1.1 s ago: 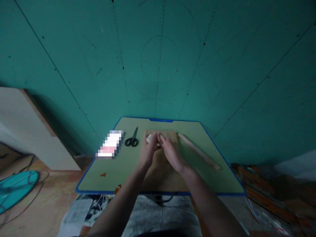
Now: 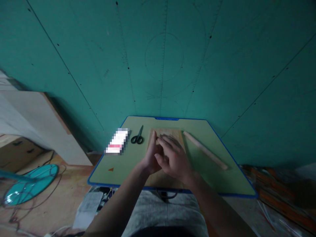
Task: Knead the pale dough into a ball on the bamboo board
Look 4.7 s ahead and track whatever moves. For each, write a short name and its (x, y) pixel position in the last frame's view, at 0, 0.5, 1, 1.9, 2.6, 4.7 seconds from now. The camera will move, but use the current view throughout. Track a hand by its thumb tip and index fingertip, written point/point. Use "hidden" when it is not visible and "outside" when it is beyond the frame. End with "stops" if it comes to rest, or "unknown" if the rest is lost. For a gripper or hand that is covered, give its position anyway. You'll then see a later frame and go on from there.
pale dough ball: (159, 143) (184, 150) (175, 142) (169, 143) (169, 152) (165, 158)
left hand: (156, 130)/(174, 143) (150, 136)/(162, 140) (175, 145)/(172, 135) (161, 134)/(168, 136) (158, 132)/(167, 130) unknown
right hand: (157, 154)/(153, 140) (184, 134)/(187, 146) (178, 131)/(171, 136) (179, 135)/(171, 141) (174, 138)/(168, 141) (157, 157)/(152, 158)

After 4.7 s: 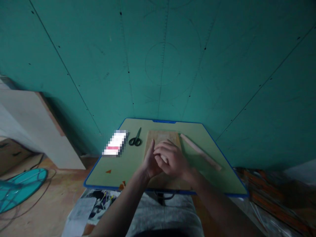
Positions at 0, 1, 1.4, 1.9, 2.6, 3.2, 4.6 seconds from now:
pale dough ball: (163, 159) (161, 150) (162, 152) (166, 157) (160, 160) (164, 155) (165, 153)
right hand: (156, 158)/(151, 159) (158, 145)/(160, 150) (157, 146)/(159, 151) (162, 139)/(164, 145) (154, 157)/(159, 162) (159, 149)/(161, 159) (161, 147)/(164, 154)

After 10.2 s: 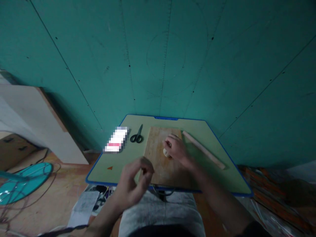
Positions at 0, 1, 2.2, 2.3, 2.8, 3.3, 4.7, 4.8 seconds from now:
pale dough ball: (167, 151) (170, 158) (167, 145) (167, 144) (167, 149) (170, 145) (169, 142) (168, 142)
left hand: (149, 164)/(151, 167) (159, 163)/(161, 163) (156, 164)/(159, 163) (156, 164)/(159, 163) (155, 162)/(158, 161) (144, 156)/(145, 158) stops
right hand: (163, 142)/(166, 147) (166, 154)/(165, 159) unknown

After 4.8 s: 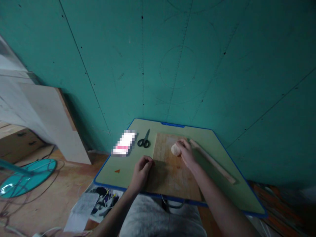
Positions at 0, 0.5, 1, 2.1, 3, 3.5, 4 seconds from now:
pale dough ball: (176, 149) (181, 153) (181, 156) (172, 153) (176, 162) (174, 150) (166, 144)
left hand: (152, 162)/(152, 164) (152, 162)/(152, 164) (152, 162)/(152, 164) (152, 162)/(151, 164) (152, 162)/(152, 164) (151, 162)/(151, 164) (174, 147)/(166, 137)
right hand: (177, 141)/(177, 144) (179, 151)/(177, 153) (174, 155)/(181, 162) (172, 139)/(172, 146) (171, 160)/(173, 165) (173, 135)/(176, 145) (179, 137)/(165, 138)

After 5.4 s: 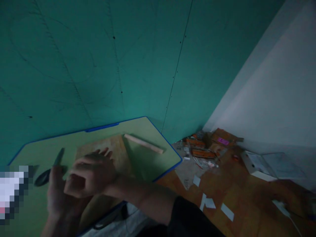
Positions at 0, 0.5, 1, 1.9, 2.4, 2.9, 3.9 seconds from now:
pale dough ball: hidden (100, 162) hidden hidden (84, 185) (85, 181) (88, 174)
right hand: (63, 186)/(66, 180) (103, 141)/(105, 153) unknown

